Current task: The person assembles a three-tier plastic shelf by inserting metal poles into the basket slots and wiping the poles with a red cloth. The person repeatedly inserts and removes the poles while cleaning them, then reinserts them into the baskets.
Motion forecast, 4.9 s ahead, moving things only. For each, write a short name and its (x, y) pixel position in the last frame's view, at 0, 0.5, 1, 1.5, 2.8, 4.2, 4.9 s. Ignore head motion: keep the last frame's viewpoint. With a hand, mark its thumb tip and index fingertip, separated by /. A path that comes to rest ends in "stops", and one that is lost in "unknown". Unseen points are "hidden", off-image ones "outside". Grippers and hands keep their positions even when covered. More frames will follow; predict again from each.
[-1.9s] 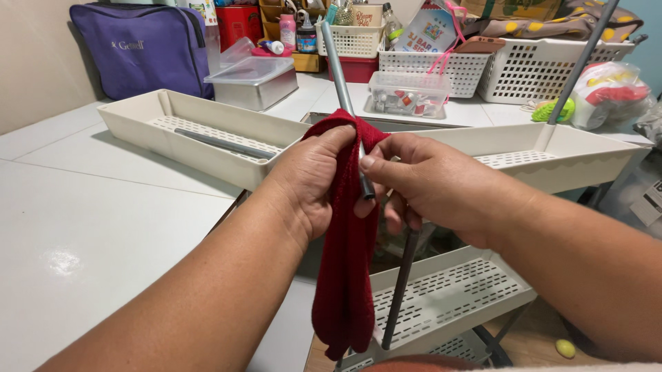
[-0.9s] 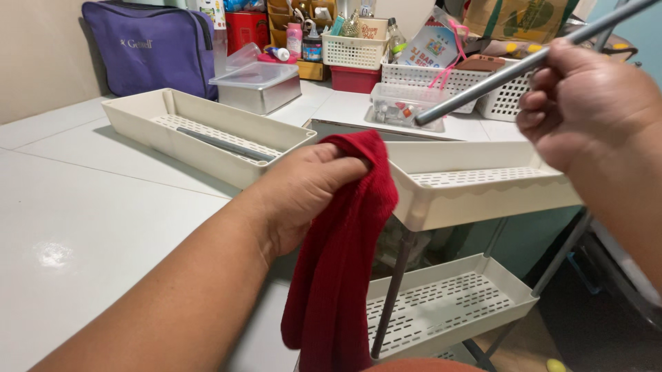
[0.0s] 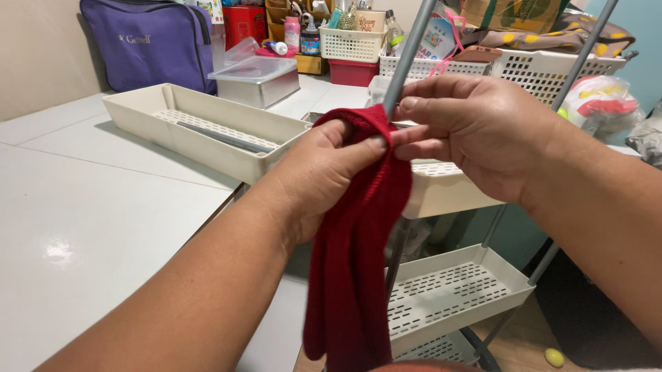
red cloth: (354, 238) (332, 239) (327, 247) (340, 245) (345, 249) (347, 242) (342, 227)
gray metal pole: (393, 95) (415, 115) (397, 146) (378, 177) (464, 103) (357, 106) (333, 95)
left hand: (384, 137)/(394, 137) (388, 150)/(401, 152) (382, 160)/(397, 167) (399, 148)/(410, 154) (387, 162)/(402, 177) (364, 123)/(361, 133) (355, 113)/(359, 122)
right hand: (413, 97)/(402, 97) (430, 91)/(419, 108) (458, 81)/(447, 99) (420, 100)/(433, 115) (443, 112)/(429, 134) (365, 165)/(361, 121) (373, 154)/(369, 190)

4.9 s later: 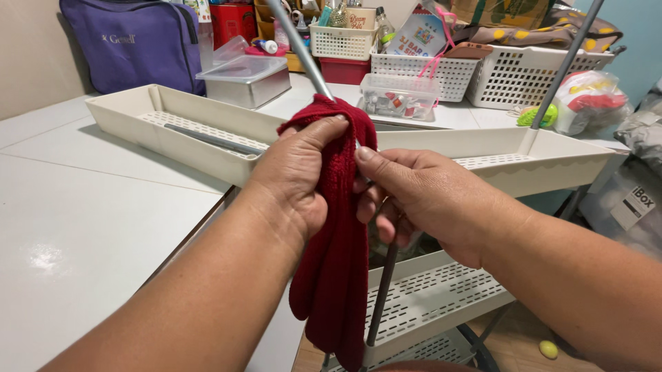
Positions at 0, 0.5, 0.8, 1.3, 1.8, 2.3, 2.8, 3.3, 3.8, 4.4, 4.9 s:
red cloth: (335, 227) (323, 208) (317, 217) (306, 213) (310, 213) (302, 213) (290, 219) (292, 223) (301, 220) (287, 215) (280, 223)
gray metal pole: (325, 95) (325, 116) (323, 137) (317, 131) (327, 146) (326, 144) (316, 148) (322, 153) (332, 158) (324, 162) (318, 163)
left hand: (346, 113)/(352, 122) (301, 87)/(313, 84) (301, 106)/(313, 105) (273, 82)/(287, 80) (280, 91)/(293, 89) (261, 84)/(275, 83) (247, 97)/(259, 97) (247, 106)/(260, 103) (255, 104)/(267, 103) (238, 99)/(253, 100) (230, 107)/(248, 110)
right hand: (365, 154)/(361, 190) (372, 196)/(374, 211) (387, 170)/(367, 208) (386, 188)/(379, 219) (395, 183)/(382, 225) (399, 195)/(392, 220) (404, 178)/(386, 213) (402, 189)/(391, 209) (404, 194)/(399, 217) (398, 192)/(385, 222) (391, 190)/(386, 214)

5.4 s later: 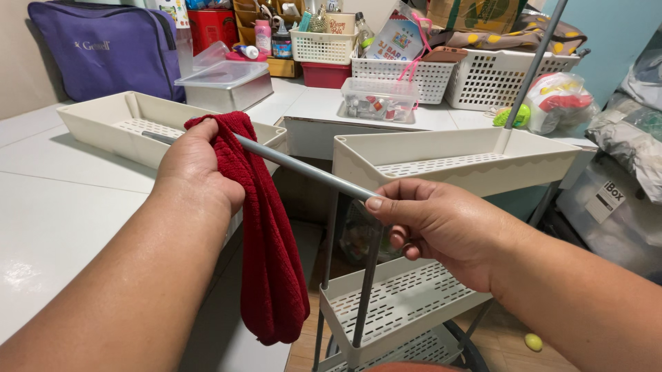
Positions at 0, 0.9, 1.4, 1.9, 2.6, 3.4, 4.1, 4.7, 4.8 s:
red cloth: (266, 227) (261, 232) (258, 230) (260, 231) (274, 231) (304, 253) (318, 250) (314, 228) (320, 228)
gray metal pole: (300, 167) (304, 178) (306, 178) (305, 178) (310, 155) (357, 139) (429, 100) (431, 128) (415, 154)
left hand: (207, 117)/(222, 119) (201, 118)/(217, 119) (200, 118)/(215, 119) (197, 116)/(211, 117) (238, 117)/(251, 115) (351, 151)/(358, 161) (358, 163)/(369, 167) (319, 111)/(334, 116) (329, 110)/(341, 113)
right hand: (368, 198)/(371, 209) (375, 192)/(372, 234) (376, 186)/(374, 237) (380, 198)/(381, 237) (369, 185)/(373, 187) (383, 101)/(372, 123) (463, 64)/(469, 88) (443, 85)/(429, 107) (409, 102)/(402, 118)

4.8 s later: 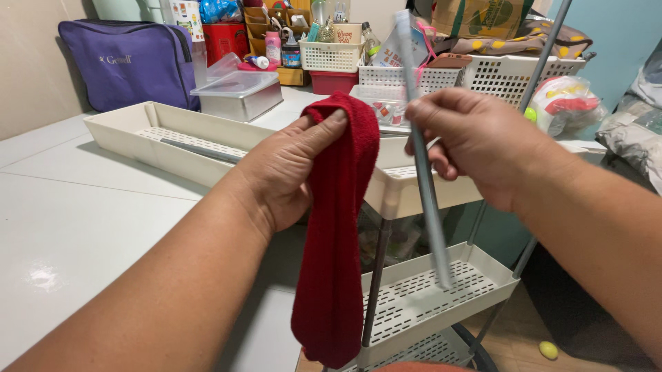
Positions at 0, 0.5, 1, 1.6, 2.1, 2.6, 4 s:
red cloth: (331, 227) (323, 233) (303, 226) (314, 225) (323, 239) (295, 220) (346, 235)
gray metal pole: (422, 155) (358, 165) (380, 196) (401, 139) (364, 173) (406, 165) (408, 107)
left hand: (339, 114)/(351, 117) (324, 98)/(330, 106) (279, 107)/(292, 111) (293, 95)/(309, 102) (316, 107)/(324, 113) (266, 102)/(282, 106) (364, 149)/(383, 140)
right hand: (416, 105)/(409, 121) (360, 183)/(354, 186) (397, 207)/(387, 222) (415, 154)/(405, 167) (370, 187)/(367, 210) (413, 171)/(405, 183) (389, 125)/(384, 133)

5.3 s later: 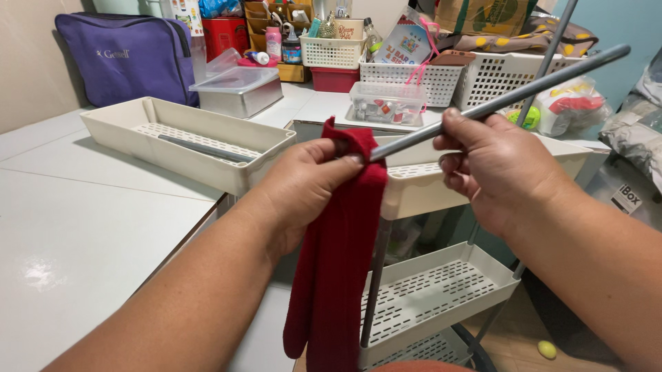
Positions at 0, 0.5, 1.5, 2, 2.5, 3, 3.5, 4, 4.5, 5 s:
red cloth: (339, 243) (352, 247) (341, 259) (342, 253) (346, 247) (345, 243) stops
gray metal pole: (491, 106) (443, 108) (448, 62) (425, 58) (444, 63) (435, 57) (433, 59) (432, 63) (432, 66) (433, 60)
left hand: (357, 158)/(367, 158) (394, 159)/(405, 165) (356, 161)/(366, 172) (357, 161)/(367, 172) (371, 153)/(366, 162) (390, 158)/(354, 151) (394, 162)/(354, 150) (387, 164)/(355, 150) (389, 165)/(359, 150) (393, 162)/(357, 151)
right hand: (454, 114)/(452, 127) (422, 126)/(422, 139) (421, 99)/(419, 106) (401, 105)/(400, 109) (411, 116)/(409, 120) (414, 90)/(403, 104) (404, 118)/(400, 119) (407, 146)/(396, 151) (396, 142)/(394, 146) (391, 152)/(402, 166)

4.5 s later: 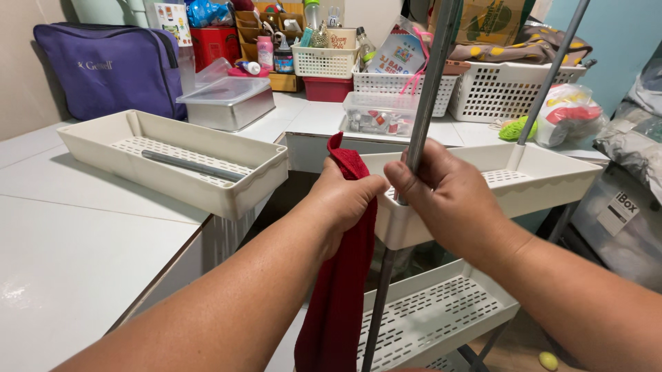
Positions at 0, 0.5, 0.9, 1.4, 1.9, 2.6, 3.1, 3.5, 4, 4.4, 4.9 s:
red cloth: (341, 263) (343, 260) (334, 259) (342, 287) (360, 355) (373, 282) (350, 254) (370, 264) (350, 267) (372, 264) (390, 258)
gray metal pole: (430, 88) (431, 80) (436, 71) stops
white three-tier plastic shelf: (440, 271) (440, 270) (445, 271) (483, 295) (560, 345) (556, 284) (488, 252) (494, 248) (497, 255) (504, 249) (527, 243)
left hand: (387, 182)/(355, 165) (390, 179)/(353, 166) (380, 175)/(348, 161) (386, 191)/(364, 185) (381, 201)/(385, 239) (380, 121)/(387, 156) (354, 126)/(377, 172) (380, 143)/(372, 177) (381, 154)/(361, 175) (385, 156)/(371, 173) (384, 156)/(365, 173)
right hand: (393, 162)/(391, 163) (388, 171)/(400, 183) (405, 209)/(412, 191) (478, 250)/(471, 197) (523, 258)/(531, 229) (522, 212)/(529, 187) (490, 184)/(496, 150) (491, 192)/(499, 146) (521, 196)/(527, 152) (518, 182)/(528, 136) (516, 183)/(515, 132)

